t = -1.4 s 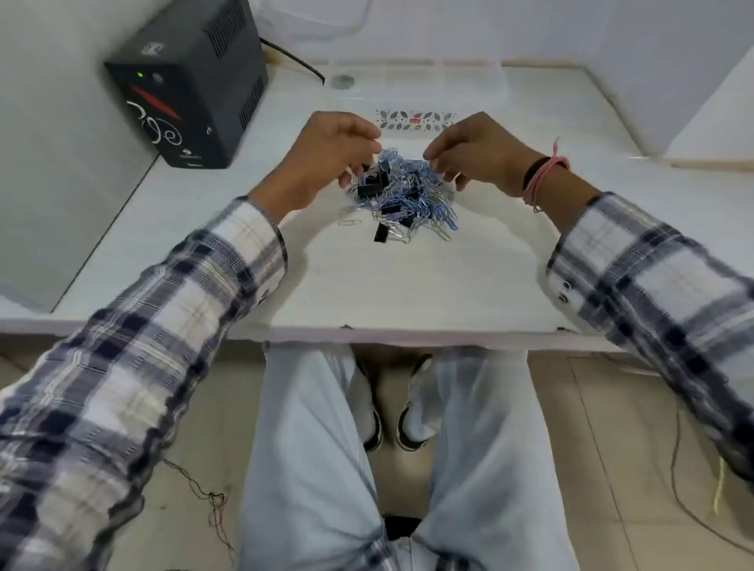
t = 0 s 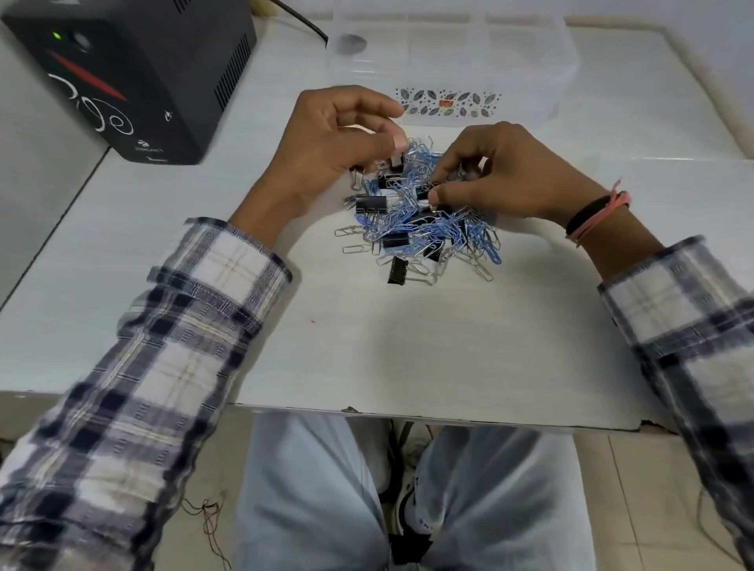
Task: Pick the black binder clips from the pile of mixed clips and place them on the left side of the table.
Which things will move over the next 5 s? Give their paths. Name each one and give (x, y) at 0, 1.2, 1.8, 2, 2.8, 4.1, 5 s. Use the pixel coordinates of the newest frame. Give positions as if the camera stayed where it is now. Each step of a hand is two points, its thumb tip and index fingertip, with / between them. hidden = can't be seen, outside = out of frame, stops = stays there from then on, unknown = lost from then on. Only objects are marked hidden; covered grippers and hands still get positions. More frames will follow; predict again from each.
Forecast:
black binder clip: (371, 205) (371, 205) (371, 205) (371, 205) (371, 205) (381, 198) (378, 178)
black binder clip: hidden (388, 182) (388, 182) (388, 182) (388, 182) (428, 178) (509, 105)
black binder clip: (396, 164) (361, 124) hidden hidden hidden hidden hidden
black binder clip: (425, 194) (462, 148) hidden hidden (365, 125) hidden hidden
black binder clip: hidden (359, 164) (358, 159) (358, 161) (299, 130) hidden hidden
black binder clip: hidden (394, 163) (392, 160) (395, 158) (349, 135) hidden hidden
left hand: (400, 145)/(395, 121) (363, 114)/(375, 101) (371, 170)/(364, 160) (368, 168)/(358, 165) (292, 73)/(303, 135) (383, 205)/(387, 189) (388, 165)/(406, 159)
right hand: (432, 192)/(436, 184) (460, 160)/(463, 116) (395, 162)/(397, 148) (385, 167)/(398, 166) (324, 77)/(329, 101) (438, 168)/(421, 169) (516, 62)/(499, 70)

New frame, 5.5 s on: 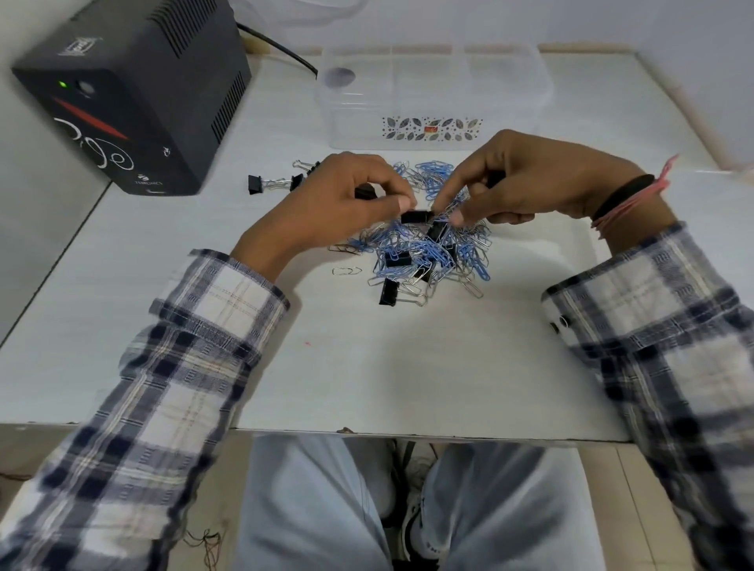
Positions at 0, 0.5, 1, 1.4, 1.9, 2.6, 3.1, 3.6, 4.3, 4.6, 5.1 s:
black binder clip: (398, 259) (398, 259) (398, 259) (398, 259) (398, 259) (398, 259) (398, 259) (391, 249) (397, 236) (403, 230) (403, 219)
black binder clip: (416, 217) (421, 211) (396, 207) (384, 199) (383, 204) (358, 201) (361, 226) (366, 210) (368, 215) (380, 215) (386, 210)
black binder clip: (437, 231) (437, 231) (432, 230) (440, 211) (498, 134) (489, 211) (511, 184) (539, 153) (521, 138) hidden hidden
black binder clip: (451, 253) (451, 253) (451, 253) (451, 253) (451, 253) (452, 255) (464, 221) (479, 129) (479, 119) hidden hidden
left hand: (402, 205)/(409, 203) (412, 216)/(406, 217) (418, 218)/(418, 199) (409, 204)/(392, 186) (382, 182)/(380, 200) (403, 177)/(400, 180) (384, 273)/(416, 245) (405, 242)/(405, 238) (405, 249)/(384, 247) (432, 244)/(391, 237) (420, 229)/(400, 222)
right hand: (458, 222)/(441, 213) (447, 225)/(443, 219) (430, 232)/(441, 228) (443, 226)/(453, 221) (492, 124)/(479, 109) (469, 277)/(461, 252) (469, 228)/(477, 220) (484, 137)/(481, 136) (483, 125)/(465, 105) (431, 175)/(428, 179) (423, 207)/(430, 211)

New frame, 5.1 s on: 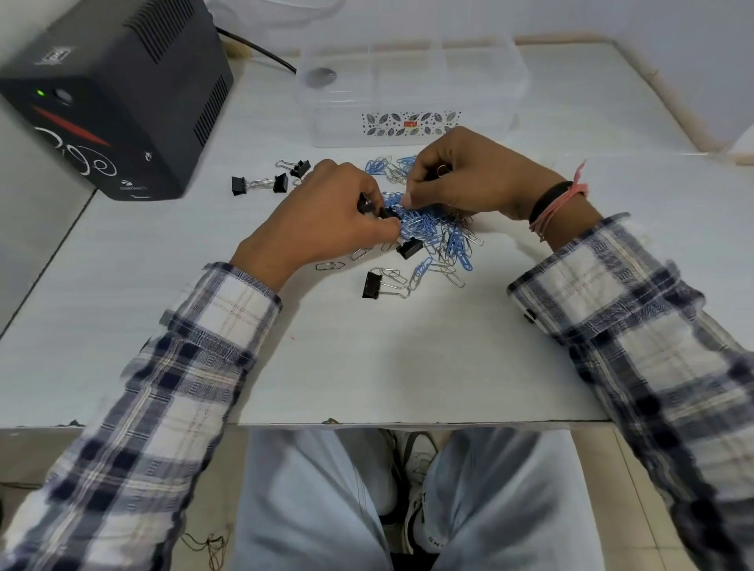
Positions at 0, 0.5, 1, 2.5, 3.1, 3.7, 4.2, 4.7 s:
black binder clip: (372, 286) (372, 286) (372, 286) (372, 286) (375, 282) (387, 221) (252, 112) hidden
black binder clip: (388, 214) (379, 176) (373, 169) hidden hidden hidden hidden hidden
black binder clip: (410, 247) (410, 247) (410, 247) (441, 223) (437, 209) (451, 210) (425, 135) (289, 167)
black binder clip: (365, 205) (346, 178) (339, 173) (333, 198) (348, 244) (332, 194) (246, 128) hidden
left hand: (401, 222)/(382, 216) (393, 182)/(374, 177) (377, 175)/(368, 171) (377, 246)/(381, 236) (378, 302)/(379, 272) (382, 230)/(389, 214) (248, 90)/(268, 112) (257, 144)/(245, 169)
right hand: (404, 201)/(411, 204) (410, 174)/(428, 184) (422, 168)/(426, 177) (444, 223)/(462, 219) (462, 203)/(470, 194) (459, 223)/(458, 209) (432, 118)/(416, 122) (282, 116)/(289, 118)

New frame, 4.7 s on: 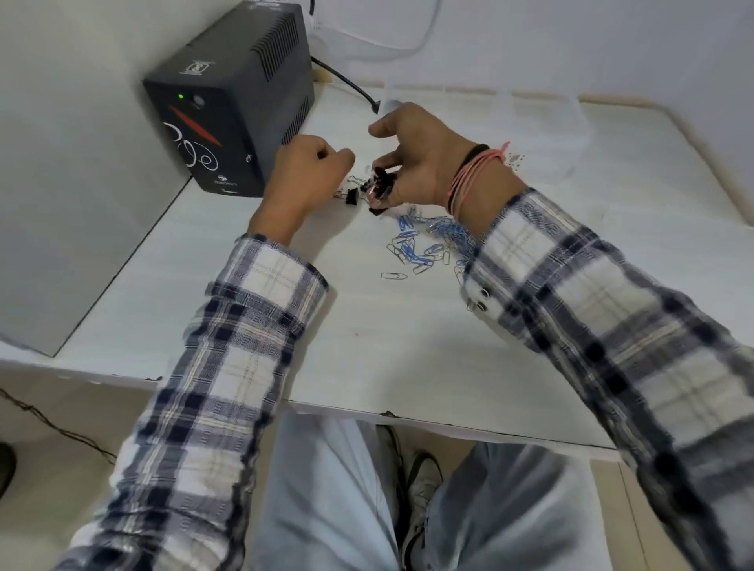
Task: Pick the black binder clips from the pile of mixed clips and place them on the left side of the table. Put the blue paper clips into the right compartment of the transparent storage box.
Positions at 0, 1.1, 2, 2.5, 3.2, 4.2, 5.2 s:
bunch of blue paper clips: (476, 234) (476, 234) (462, 227) (466, 219) (517, 155) (548, 153) (548, 153)
left hand: (346, 160)/(331, 180) (380, 209)/(378, 189) (459, 261)/(459, 197) (461, 235)/(461, 208) (498, 163)/(497, 155) (534, 87)/(526, 93) (403, 226)/(439, 223)
right hand: (372, 139)/(373, 141) (503, 178)/(492, 186) (468, 250)/(464, 213) (475, 231)/(471, 219) (557, 172)/(547, 168) (602, 127)/(588, 131) (500, 234)/(466, 224)

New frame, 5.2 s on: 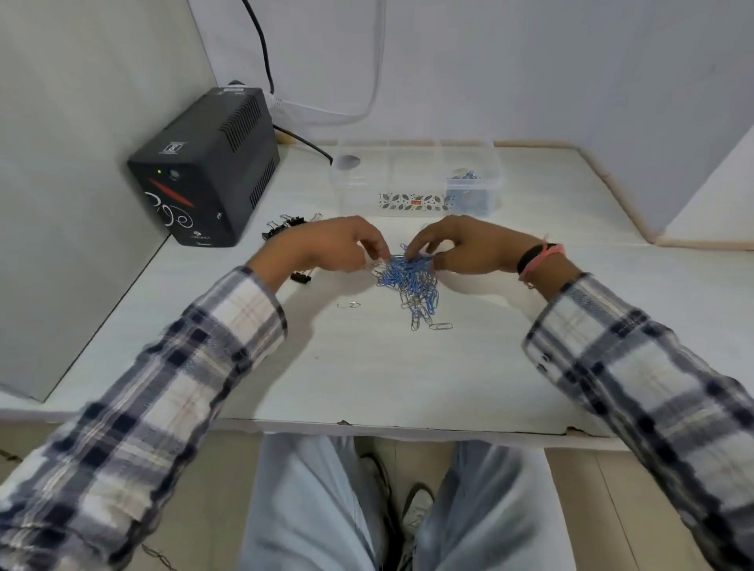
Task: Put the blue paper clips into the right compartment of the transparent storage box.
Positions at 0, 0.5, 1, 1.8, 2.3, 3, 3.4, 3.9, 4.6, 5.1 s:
bunch of blue paper clips: (409, 276) (409, 262) (409, 261) (443, 211) (475, 141) (468, 192) (468, 192) hidden hidden hidden
bunch of blue paper clips: hidden hidden hidden (417, 272) (417, 272) (417, 272) (417, 272) (410, 273) (413, 261) (422, 244)
left hand: (354, 263)/(385, 258) (387, 278)/(398, 238) (394, 265)/(399, 258) (424, 217)/(429, 211) (465, 150)/(464, 144) (448, 165)/(452, 174) (387, 238)/(401, 242) (355, 292)/(381, 271) (404, 271)/(405, 256) (397, 252)/(398, 247)
right hand: (435, 263)/(408, 257) (421, 279)/(428, 238) (424, 270)/(418, 259) (467, 218)/(463, 214) (484, 145)/(485, 140) (503, 190)/(481, 193) (441, 232)/(417, 232) (430, 289)/(424, 260) (421, 263)/(416, 252) (438, 249)/(431, 249)

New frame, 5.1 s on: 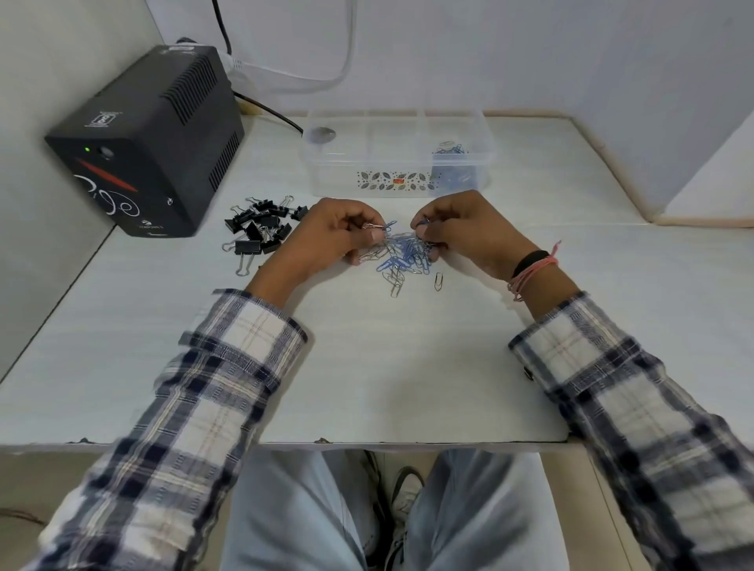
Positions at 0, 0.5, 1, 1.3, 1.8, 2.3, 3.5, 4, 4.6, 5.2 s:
bunch of blue paper clips: (406, 228) (444, 221) (490, 117) (455, 155) (455, 155) hidden hidden hidden hidden hidden
bunch of blue paper clips: hidden (402, 256) (402, 256) (402, 256) (402, 256) (396, 263) (448, 219) (464, 221) (498, 149) (460, 157)
left hand: (379, 239)/(380, 232) (381, 222)/(385, 214) (456, 118)/(440, 112) (451, 124)/(444, 119) (371, 203)/(373, 209) (382, 287)/(379, 242) (405, 258)/(410, 247) (395, 247)/(404, 243) (434, 135)/(434, 137) (462, 105)/(451, 116)
right hand: (425, 233)/(417, 234) (438, 199)/(423, 204) (500, 89)/(489, 90) (489, 86)/(474, 109) (460, 219)/(444, 226) (399, 302)/(404, 256) (447, 202)/(432, 207) (448, 210)/(447, 214) (510, 144)/(495, 134) (508, 103)/(491, 114)

